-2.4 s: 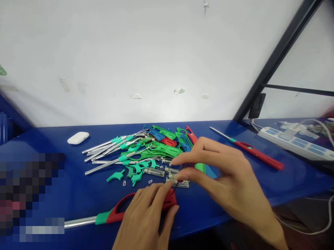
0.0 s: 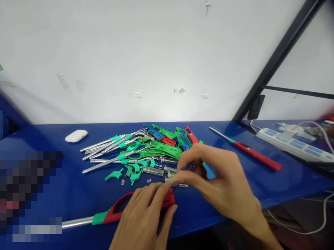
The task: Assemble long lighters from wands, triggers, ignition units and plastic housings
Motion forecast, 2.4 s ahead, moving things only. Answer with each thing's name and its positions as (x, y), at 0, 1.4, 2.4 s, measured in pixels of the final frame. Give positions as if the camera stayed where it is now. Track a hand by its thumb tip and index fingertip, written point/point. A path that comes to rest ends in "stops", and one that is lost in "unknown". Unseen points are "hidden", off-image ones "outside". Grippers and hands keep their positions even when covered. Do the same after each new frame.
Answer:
right hand: (169, 176)/(179, 174) (172, 170)/(192, 177) (169, 174)/(182, 173)

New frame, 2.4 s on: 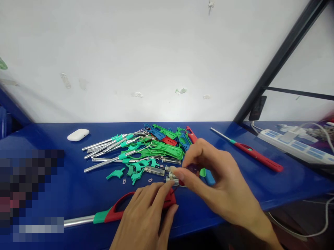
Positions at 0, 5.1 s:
assembled red long lighter: (118, 211) (231, 155)
small screwdriver: (188, 175) (250, 152)
left hand: (169, 203)/(174, 184) (142, 195)/(148, 184)
right hand: (171, 173)/(184, 173) (247, 137)/(241, 134)

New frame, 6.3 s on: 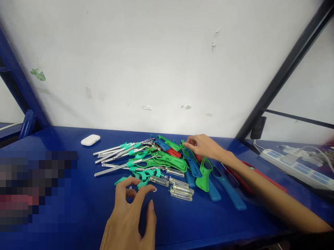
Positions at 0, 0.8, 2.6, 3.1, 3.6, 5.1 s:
red housing half: (174, 153) (182, 142) (169, 221) (167, 223) (168, 222) (166, 222)
metal wand with teal collar: (116, 168) (116, 168) hidden (108, 229) (98, 236) hidden
right hand: (185, 149)/(186, 145) (185, 143)/(188, 140) (184, 226)/(175, 211) (184, 225)/(176, 209) (184, 224)/(176, 209) (175, 229)/(168, 227)

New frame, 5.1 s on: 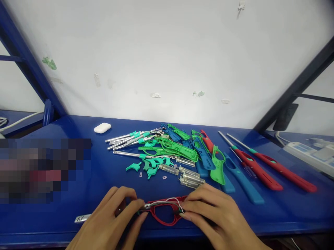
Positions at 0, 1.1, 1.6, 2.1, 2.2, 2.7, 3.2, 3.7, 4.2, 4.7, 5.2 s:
metal wand with teal collar: hidden (115, 210) (110, 211) (111, 211) (111, 211) (111, 213) (110, 213) (112, 208) (110, 213) (108, 214) (113, 209)
teal trigger: (151, 172) (155, 196) (165, 212) (170, 210) (171, 210) (174, 212) (174, 213) (173, 209) stops
right hand: (185, 214)/(178, 212) (185, 213)/(178, 209) (186, 212)/(179, 211) (185, 213)/(179, 210) (186, 214)/(179, 211) (187, 212)/(183, 212) (189, 210)/(185, 218) (185, 215)/(181, 213) (184, 215)/(181, 211) (184, 217)/(184, 213) (187, 220)/(179, 214)

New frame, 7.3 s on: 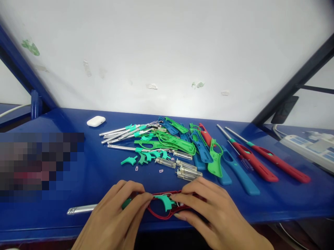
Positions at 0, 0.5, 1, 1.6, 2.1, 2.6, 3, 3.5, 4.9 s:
red housing half: (175, 203) (176, 203) (173, 199) (176, 196) (176, 196) (176, 196) (176, 196) (176, 196) (168, 201)
metal wand with teal collar: (96, 208) (94, 209) (88, 213) (67, 217) (67, 217) (67, 217) (67, 217) (67, 217) (102, 204)
clear plastic fuel unit: (187, 176) (187, 176) (184, 176) (182, 176) (183, 162) (176, 155) (176, 157) (172, 163) (178, 201)
small metal clip: (161, 171) (161, 171) (161, 171) hidden hidden (164, 150) (164, 152) (164, 162) hidden
left hand: (139, 202)/(152, 199) (136, 201)/(151, 200) (131, 202)/(152, 197) (156, 168)/(159, 173) (156, 161)/(160, 166) (166, 146)/(163, 148) (167, 148)/(156, 152) (167, 155)/(139, 165) (157, 195)/(167, 191)
right hand: (180, 213)/(171, 200) (188, 194)/(178, 190) (180, 184)/(172, 187) (184, 175)/(184, 175) (182, 164)/(179, 154) (175, 163)/(172, 157) (175, 164)/(171, 159) (186, 161)/(167, 157) (175, 185)/(177, 191)

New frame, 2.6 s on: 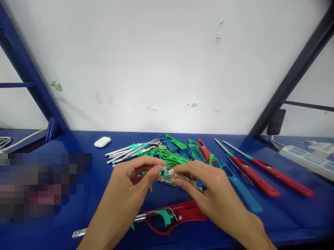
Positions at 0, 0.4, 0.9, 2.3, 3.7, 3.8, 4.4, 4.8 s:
red housing half: (176, 215) (176, 215) (176, 215) (171, 221) (179, 216) (179, 216) (179, 219) (179, 221)
metal wand with teal collar: (83, 233) (83, 233) (83, 233) (110, 224) (110, 221) (111, 221) (110, 221) (108, 225)
teal trigger: (166, 217) (166, 217) (166, 217) (168, 215) (169, 217) (169, 217) (169, 220) (170, 223)
clear plastic fuel unit: (175, 173) (175, 175) (172, 180) (180, 221) (184, 201) (185, 201) (184, 201) (184, 203)
small metal clip: (164, 169) (164, 170) (165, 179) hidden (176, 204) stops
left hand: (165, 165)/(163, 166) (167, 166)/(157, 170) (167, 173)/(143, 183) (160, 215)/(169, 210) (159, 206)/(173, 200) (159, 206)/(173, 200) (163, 206)/(173, 204) (162, 211)/(174, 208)
right hand: (174, 180)/(172, 175) (174, 181)/(171, 176) (185, 178)/(167, 175) (177, 204)/(179, 210) (187, 202)/(181, 205) (187, 202)/(181, 204) (185, 203)/(181, 205) (184, 206)/(179, 209)

